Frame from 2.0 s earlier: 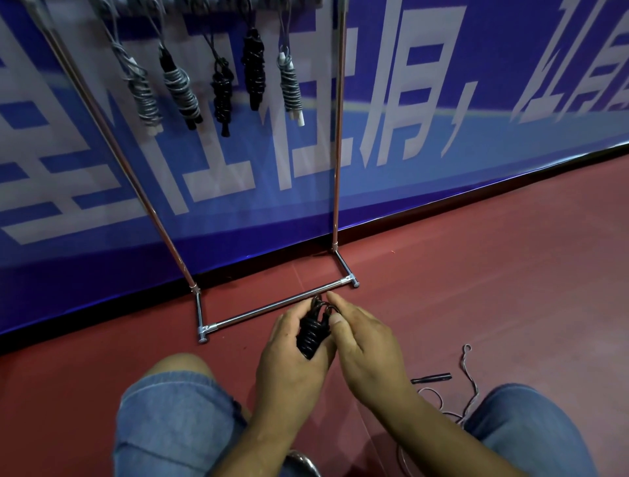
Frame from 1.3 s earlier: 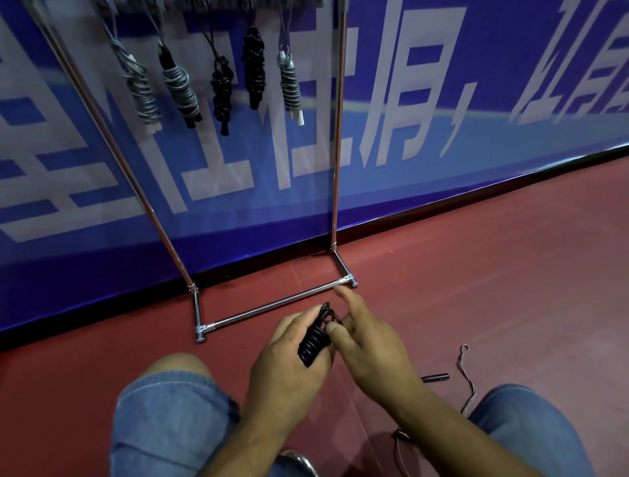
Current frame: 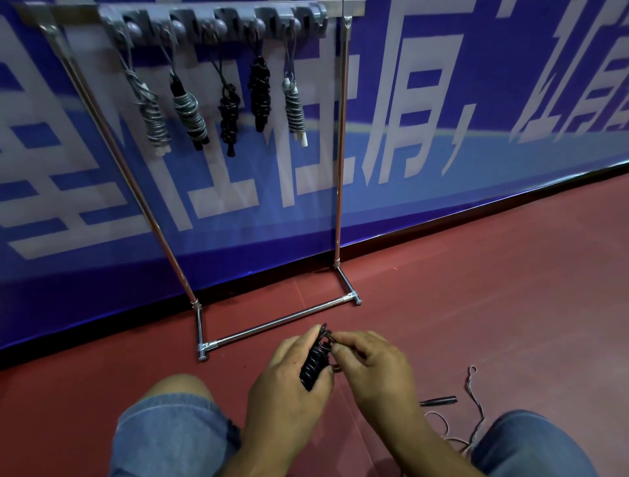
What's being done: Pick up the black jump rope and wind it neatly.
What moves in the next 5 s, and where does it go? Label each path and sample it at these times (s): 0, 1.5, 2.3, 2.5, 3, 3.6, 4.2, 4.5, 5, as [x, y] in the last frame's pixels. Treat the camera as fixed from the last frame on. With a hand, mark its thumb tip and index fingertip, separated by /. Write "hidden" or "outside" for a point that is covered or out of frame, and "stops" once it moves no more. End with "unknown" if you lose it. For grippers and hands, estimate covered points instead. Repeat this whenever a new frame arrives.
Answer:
black jump rope: [316, 362] [324, 380] [328, 378] [340, 374] [341, 374] [325, 386] [324, 329] [324, 269] [329, 216]
left hand: [333, 368]/[317, 320] [343, 397]/[327, 367] [344, 371]/[326, 370] [349, 365]/[343, 378] [364, 391]/[344, 390] [363, 367]/[348, 377] [327, 281]/[327, 294] [308, 228]/[323, 242] [310, 178]/[322, 190]
right hand: [335, 348]/[325, 339] [328, 335]/[331, 368] [335, 337]/[336, 360] [338, 325]/[346, 352] [347, 315]/[355, 342] [343, 295]/[349, 316] [329, 300]/[314, 292] [316, 286]/[312, 249] [319, 229]/[324, 195]

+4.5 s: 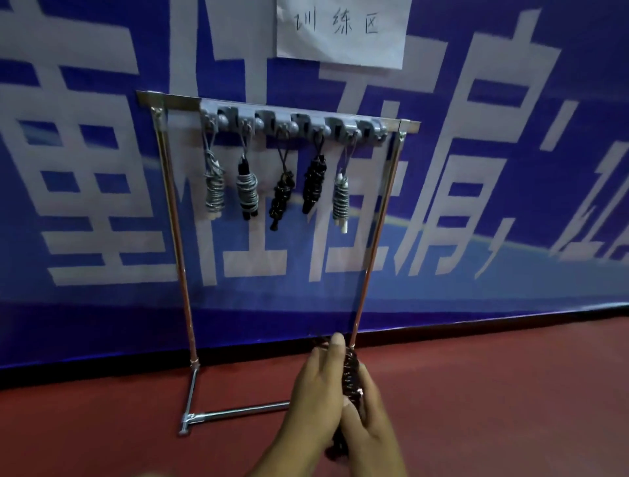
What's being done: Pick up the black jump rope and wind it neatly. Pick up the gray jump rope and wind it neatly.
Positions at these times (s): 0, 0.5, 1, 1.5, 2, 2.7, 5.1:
black jump rope: [349, 388] [361, 322] [348, 304] [372, 227] [381, 190] [380, 196] hidden
left hand: [339, 335]/[352, 353] [348, 277]/[357, 291] [342, 266]/[346, 282] [370, 190]/[371, 206] [388, 151]/[389, 159] [386, 166]/[375, 163] unknown
right hand: [335, 406]/[340, 361] [348, 333]/[359, 298] [345, 312]/[346, 286] [366, 222]/[370, 205] [377, 179]/[380, 170] [383, 183]/[370, 187] unknown

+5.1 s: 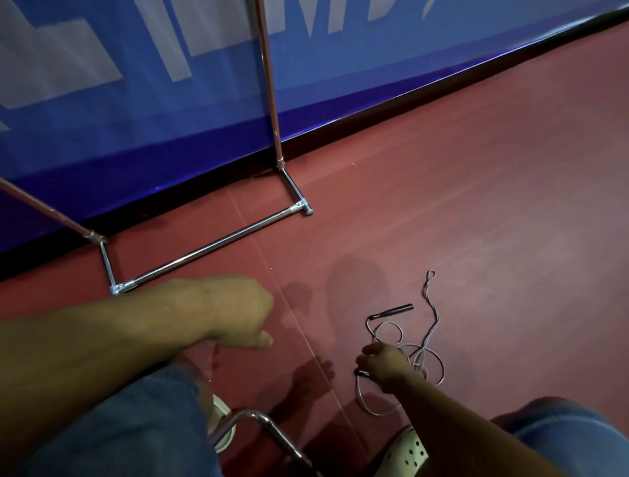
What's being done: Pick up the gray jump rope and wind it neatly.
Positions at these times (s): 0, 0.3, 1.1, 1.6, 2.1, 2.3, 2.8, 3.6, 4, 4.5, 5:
gray jump rope with black handles: [411, 354] [411, 354] [411, 354] [396, 348] [385, 327] [382, 323] [381, 326] [325, 301] [306, 300] [326, 306] [326, 309]

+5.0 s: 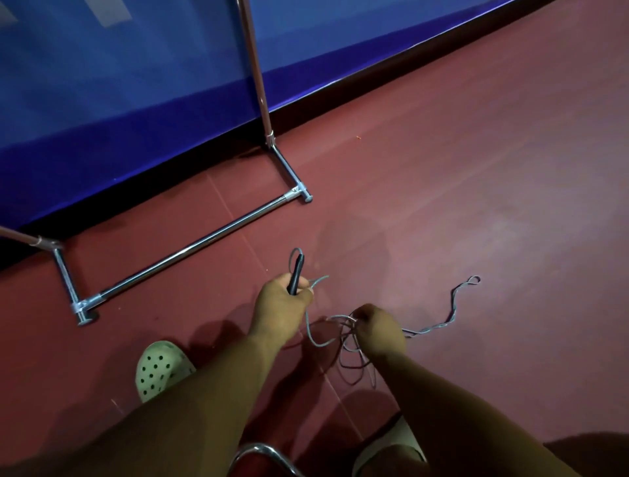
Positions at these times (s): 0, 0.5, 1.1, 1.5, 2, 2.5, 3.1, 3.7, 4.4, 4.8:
gray jump rope with black handles: [339, 329] [337, 333] [334, 332] [329, 333] [308, 320] [270, 337] [278, 384] [278, 422] [271, 467] outside
left hand: [307, 295]/[307, 293] [297, 298]/[300, 291] [291, 302]/[296, 299] [285, 305]/[290, 300] [278, 301]/[282, 301] [255, 305]/[263, 312] [262, 372]/[277, 371] [229, 408]/[242, 409] outside/[265, 465] outside
right hand: [359, 324]/[354, 318] [360, 335]/[358, 331] [353, 323]/[351, 322] [356, 312]/[360, 310] [319, 299]/[325, 300] [277, 320]/[283, 321] [280, 354]/[274, 351] [296, 388]/[279, 379] [287, 427]/[290, 464] outside

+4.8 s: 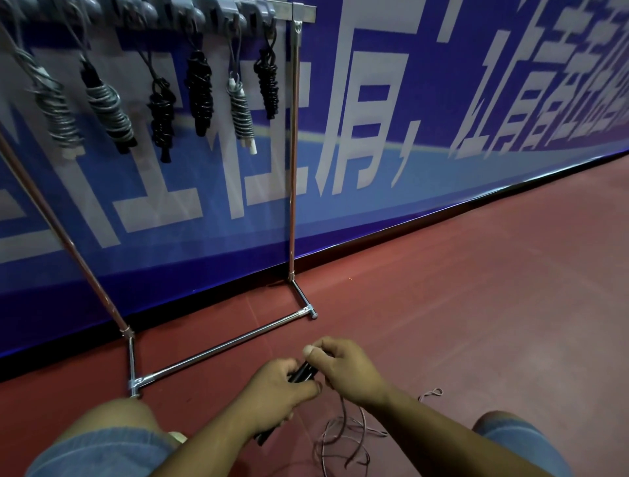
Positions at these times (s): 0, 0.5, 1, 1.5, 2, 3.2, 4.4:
gray jump rope with black handles: [307, 384] [310, 377] [292, 353] [285, 353] [264, 320] [233, 298] [273, 323]
left hand: [318, 381]/[308, 382] [310, 371]/[295, 383] [295, 341]/[290, 355] [296, 348]/[297, 350] [271, 296]/[275, 307] [250, 289]/[248, 297] [292, 331]/[291, 337]
right hand: [305, 347]/[307, 363] [323, 318]/[313, 339] [317, 345]/[305, 354] [315, 337]/[303, 340] [285, 346]/[285, 376] [319, 321]/[330, 352] [296, 344]/[301, 368]

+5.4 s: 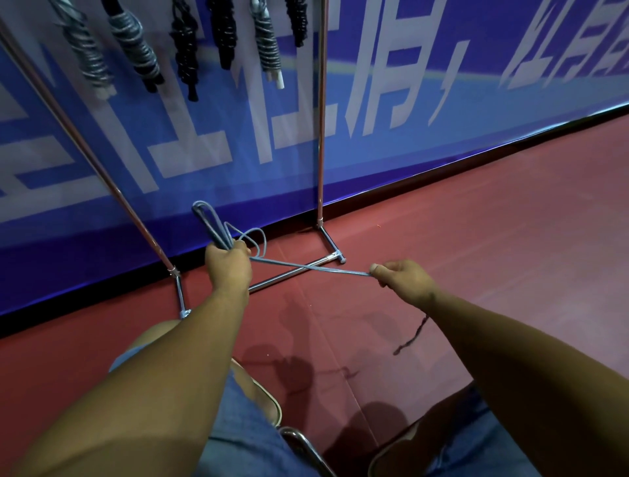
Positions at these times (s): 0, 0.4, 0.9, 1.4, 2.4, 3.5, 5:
gray jump rope with black handles: [234, 244] [311, 260] [291, 252] [246, 227] [205, 226] [325, 292] [329, 299]
left hand: [240, 246]/[236, 242] [322, 274]/[318, 268] [296, 252]/[296, 254] [249, 228]/[244, 229] [203, 226]/[199, 231] [318, 303]/[331, 286] [322, 312]/[329, 299]
right hand: [370, 263]/[383, 287] [330, 261]/[331, 280] [327, 265]/[330, 288] [338, 269]/[349, 297] [392, 295]/[397, 324] [341, 278]/[344, 252] [345, 270]/[339, 274]

